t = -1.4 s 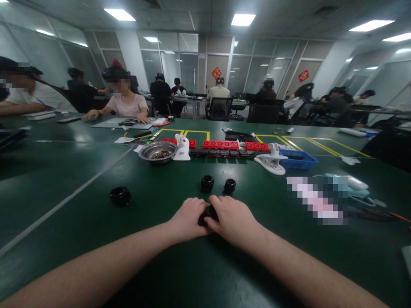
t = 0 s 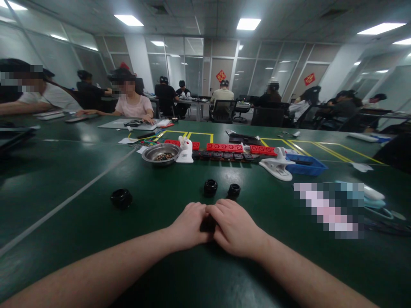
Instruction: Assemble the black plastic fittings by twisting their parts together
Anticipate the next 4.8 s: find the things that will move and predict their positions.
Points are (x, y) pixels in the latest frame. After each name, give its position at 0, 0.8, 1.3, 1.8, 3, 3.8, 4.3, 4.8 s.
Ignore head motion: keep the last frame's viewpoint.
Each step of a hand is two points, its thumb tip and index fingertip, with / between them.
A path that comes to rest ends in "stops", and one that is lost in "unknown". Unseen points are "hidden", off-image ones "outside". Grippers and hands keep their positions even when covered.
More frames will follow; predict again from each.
left hand: (213, 234)/(210, 223) (211, 233)/(213, 221) (212, 235)/(211, 221) (212, 234)/(211, 222) (216, 241)/(219, 223) stops
right hand: (215, 228)/(208, 219) (207, 227)/(209, 201) (206, 226)/(210, 206) (211, 224)/(207, 213) (212, 239)/(201, 208) (215, 228)/(211, 209) (214, 226)/(211, 202) (217, 230)/(209, 210)

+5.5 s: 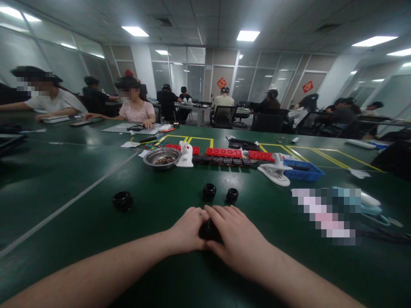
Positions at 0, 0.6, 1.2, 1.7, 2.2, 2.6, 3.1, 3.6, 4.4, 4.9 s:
right hand: (212, 242)/(205, 208) (208, 236)/(209, 208) (216, 238)/(212, 226) (214, 237)/(206, 223) (214, 233)/(212, 218) (216, 233)/(209, 216) (212, 234)/(210, 213) (212, 232)/(210, 214) (213, 235)/(205, 211) (212, 233)/(209, 207)

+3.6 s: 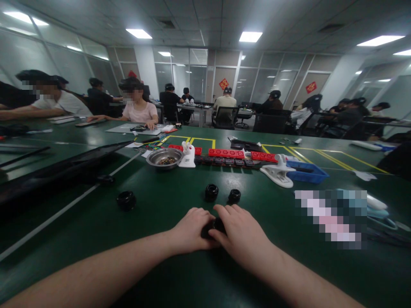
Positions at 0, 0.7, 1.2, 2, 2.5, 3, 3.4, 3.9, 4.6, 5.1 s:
right hand: (215, 232)/(213, 215) (216, 236)/(207, 211) (215, 234)/(212, 207) (218, 235)/(206, 204) (217, 236)/(210, 207) (216, 235)/(211, 202) (218, 234)/(209, 208) (218, 234)/(209, 209) (218, 234)/(211, 213) (217, 233)/(212, 219)

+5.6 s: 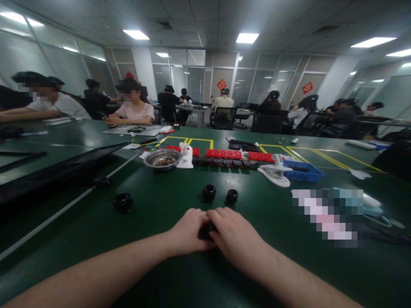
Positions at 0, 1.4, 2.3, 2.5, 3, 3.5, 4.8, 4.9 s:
right hand: (215, 233)/(208, 222) (217, 234)/(207, 221) (214, 232)/(210, 224) (213, 235)/(208, 221) (211, 231)/(210, 218) (211, 231)/(211, 218) (309, 177)/(308, 176) (288, 180)/(287, 184)

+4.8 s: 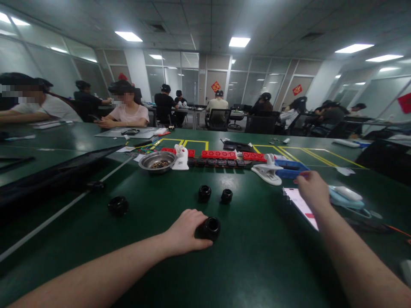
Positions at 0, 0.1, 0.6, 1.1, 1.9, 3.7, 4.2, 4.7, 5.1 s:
black plastic fitting: (209, 228) (209, 228) (209, 228) (200, 233) (205, 229) stops
left hand: (211, 244)/(210, 228) (211, 244)/(210, 228) (211, 244)/(210, 228) (207, 239)/(207, 230) stops
right hand: (297, 175)/(296, 174) (278, 178)/(278, 182) (254, 183)/(253, 194) (198, 242)/(195, 225) (208, 233)/(203, 212) (209, 233)/(203, 211) (211, 232)/(203, 212) (211, 233)/(204, 213) (207, 233)/(204, 213)

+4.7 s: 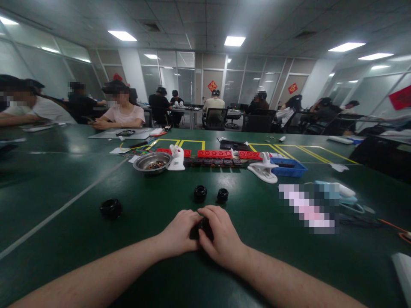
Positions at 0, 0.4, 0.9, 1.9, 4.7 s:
black plastic fitting: (200, 228) (202, 229) (202, 229) (201, 230) (125, 214)
black plastic fitting: (200, 193) (200, 193) (200, 193) (200, 193) (201, 230)
left hand: (202, 241)/(206, 227) (200, 241)/(206, 227) (201, 241)/(206, 228) (201, 242)/(206, 227) outside
right hand: (206, 233)/(198, 214) (202, 234)/(199, 214) (204, 234)/(199, 215) (208, 239)/(196, 217) (198, 229)/(199, 226)

